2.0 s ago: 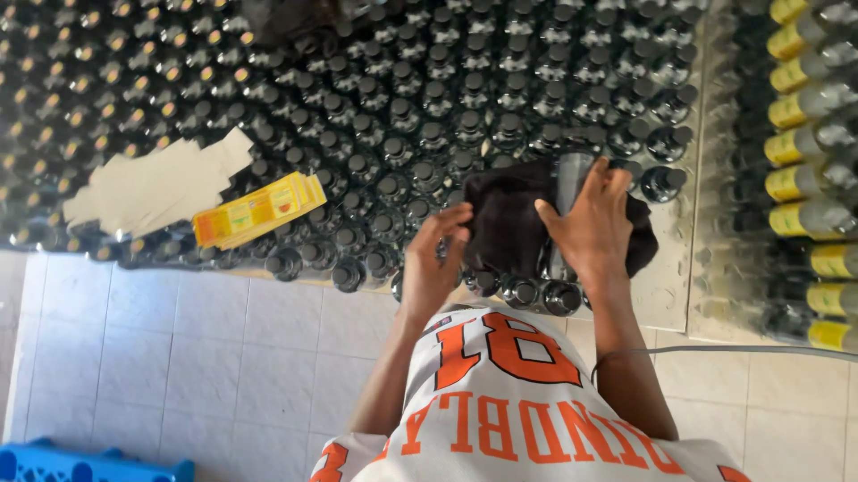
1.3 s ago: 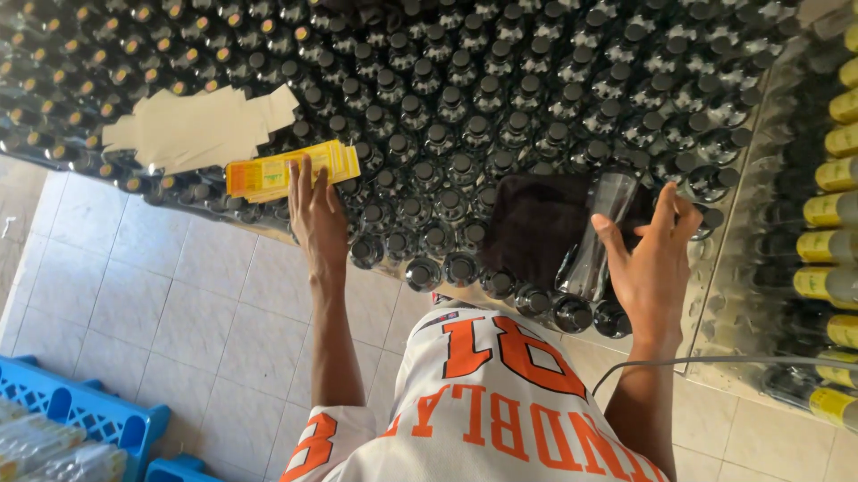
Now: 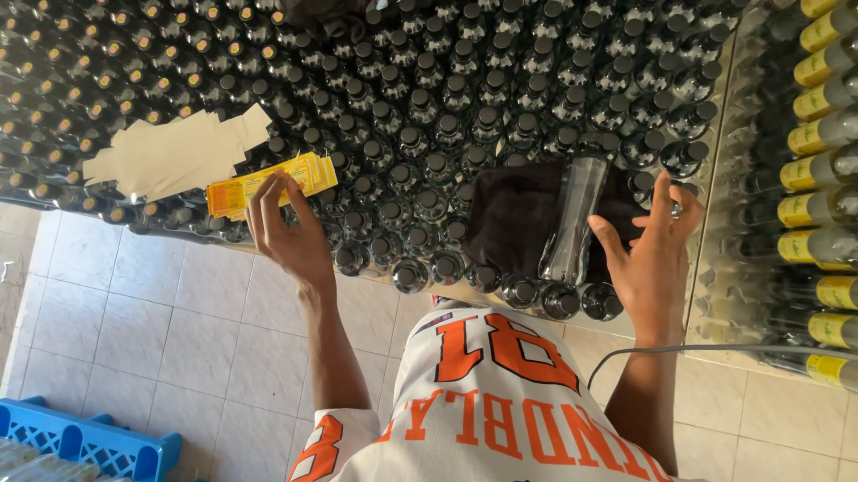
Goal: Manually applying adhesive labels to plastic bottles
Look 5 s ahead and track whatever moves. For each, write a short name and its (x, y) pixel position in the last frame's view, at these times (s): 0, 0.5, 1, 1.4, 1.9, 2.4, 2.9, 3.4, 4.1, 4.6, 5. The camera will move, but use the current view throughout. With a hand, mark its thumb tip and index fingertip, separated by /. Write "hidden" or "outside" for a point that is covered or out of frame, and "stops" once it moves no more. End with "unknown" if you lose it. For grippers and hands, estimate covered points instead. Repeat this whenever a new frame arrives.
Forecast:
yellow adhesive label: (268, 185) (528, 213) (579, 242) (586, 252) (582, 248) (577, 250) (577, 253) (531, 226) (604, 228) (548, 234) (558, 196)
white label backing paper: hidden (528, 213) (579, 242) (586, 252) (582, 248) (578, 250) (577, 253) (531, 226) (604, 228) (539, 237) (439, 189)
left hand: (289, 182)/(286, 177) (488, 223)/(480, 210) (547, 246)/(554, 234) (551, 243)/(557, 230) (560, 251)/(561, 228) (547, 241)/(557, 228) (556, 242)/(567, 231) (508, 209)/(500, 193) (589, 295)/(595, 235) (526, 230)/(548, 223) (393, 177)/(411, 164)
right hand: (595, 220)/(664, 174) (528, 251)/(559, 213) (550, 248)/(581, 212) (552, 248)/(571, 221) (566, 247)/(577, 227) (553, 244)/(566, 223) (584, 231)/(585, 219) (589, 249)/(590, 237) (634, 253)/(639, 245) (564, 245)/(557, 234) (618, 215)/(613, 216)

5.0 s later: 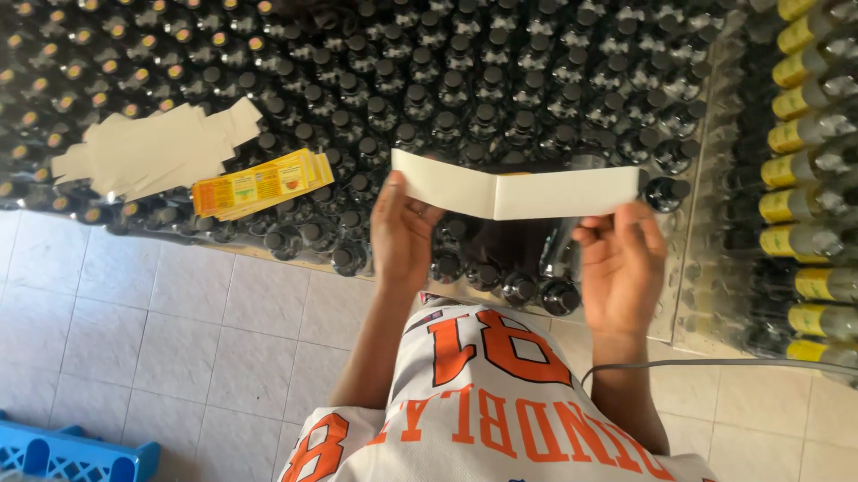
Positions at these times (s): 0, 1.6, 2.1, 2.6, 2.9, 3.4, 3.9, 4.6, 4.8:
yellow adhesive label: (567, 193) (734, 274) (724, 272) (709, 269) (681, 254) (609, 229) (571, 241) (586, 223) (587, 208)
right hand: (627, 212)/(621, 213) (782, 291)/(771, 323) (779, 287)/(776, 303) (757, 294)/(757, 291) (696, 279)/(694, 256) (583, 277)/(579, 249) (583, 274)/(574, 254) (593, 226)/(598, 233) (593, 208)/(601, 212)

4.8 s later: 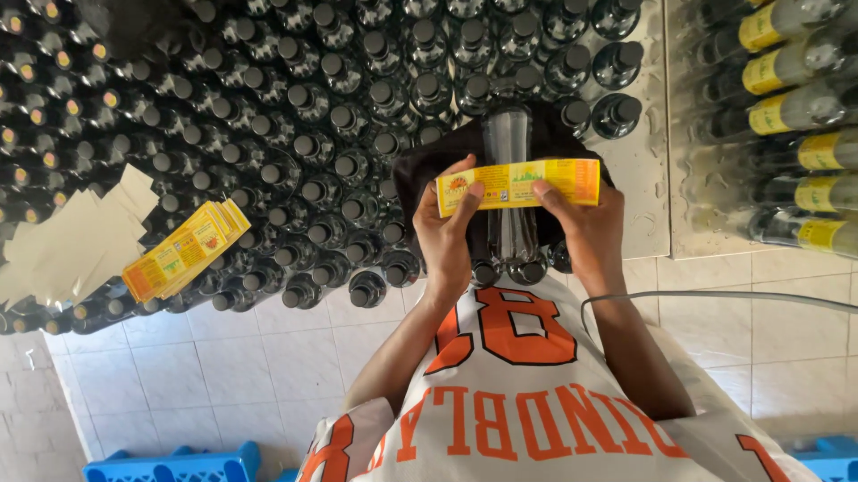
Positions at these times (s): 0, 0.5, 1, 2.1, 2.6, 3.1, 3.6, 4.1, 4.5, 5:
clear plastic bottle with black cap: (509, 179) (509, 179) (509, 179) (509, 179) (509, 179) (509, 179) (509, 179) (526, 183) (536, 197) (563, 180)
yellow adhesive label: (517, 186) (519, 180) (519, 179) (519, 174) (517, 175) (518, 175) (518, 172) (538, 187) (543, 206) (555, 222)
left hand: (483, 184)/(471, 186) (483, 179)/(468, 189) (484, 178)/(468, 184) (481, 174)/(466, 176) (481, 174)/(466, 177) (482, 172)/(465, 178) (487, 173)/(473, 183) (500, 181)/(483, 176) (507, 205)/(497, 190) (527, 238)/(478, 189)
right hand: (524, 184)/(538, 181) (524, 176)/(536, 167) (522, 174)/(535, 171) (528, 173)/(542, 169) (527, 174)/(540, 169) (528, 173)/(540, 171) (527, 172)/(542, 172) (551, 184)/(565, 175) (595, 231)/(603, 202) (528, 261)/(540, 208)

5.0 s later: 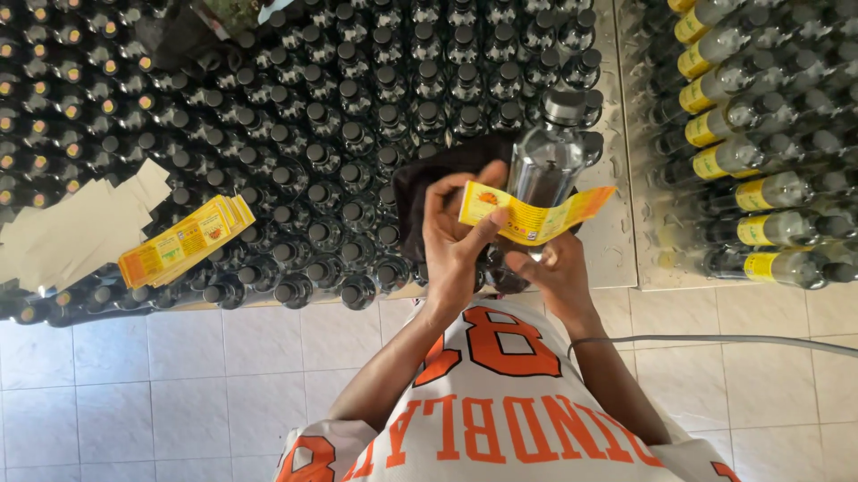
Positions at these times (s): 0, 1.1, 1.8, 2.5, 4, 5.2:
clear plastic bottle with black cap: (540, 181) (524, 207) (475, 208) (484, 224) (468, 209) (487, 209)
yellow adhesive label: (534, 218) (536, 251) (481, 254) (508, 240) (480, 234) (501, 224)
left hand: (510, 217)/(471, 179) (501, 232)/(505, 186) (443, 216)/(451, 190) (491, 238)/(480, 182) (504, 209)/(491, 192) (514, 188)/(485, 180)
right hand: (510, 260)/(521, 217) (502, 243)/(551, 210) (481, 256)/(505, 214) (495, 298)/(487, 263) (483, 305)/(531, 201) (488, 298)/(558, 210)

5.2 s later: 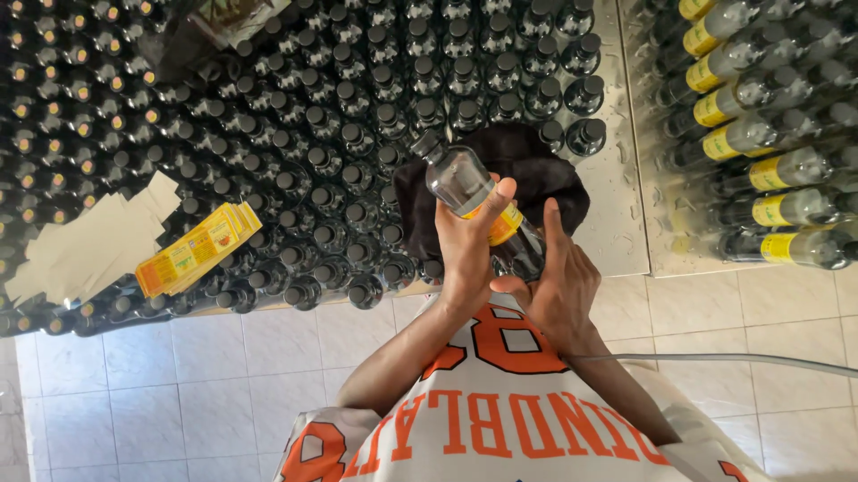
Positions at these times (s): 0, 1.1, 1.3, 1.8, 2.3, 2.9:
clear plastic bottle with black cap: (481, 206) (750, 268) (765, 248) (768, 172) (753, 169) (846, 235)
yellow adhesive label: (496, 221) (707, 265) (730, 245) (753, 173) (740, 172) (829, 234)
left hand: (510, 182)/(482, 176) (668, 300)/(717, 216) (682, 287)/(707, 193) (565, 235)/(550, 197) (584, 226)/(574, 192) (542, 158)/(597, 129)
right hand: (490, 295)/(557, 202) (814, 265)/(822, 262) (806, 238)/(820, 242) (781, 161)/(801, 166) (759, 160)/(794, 160) (621, 261)/(587, 214)

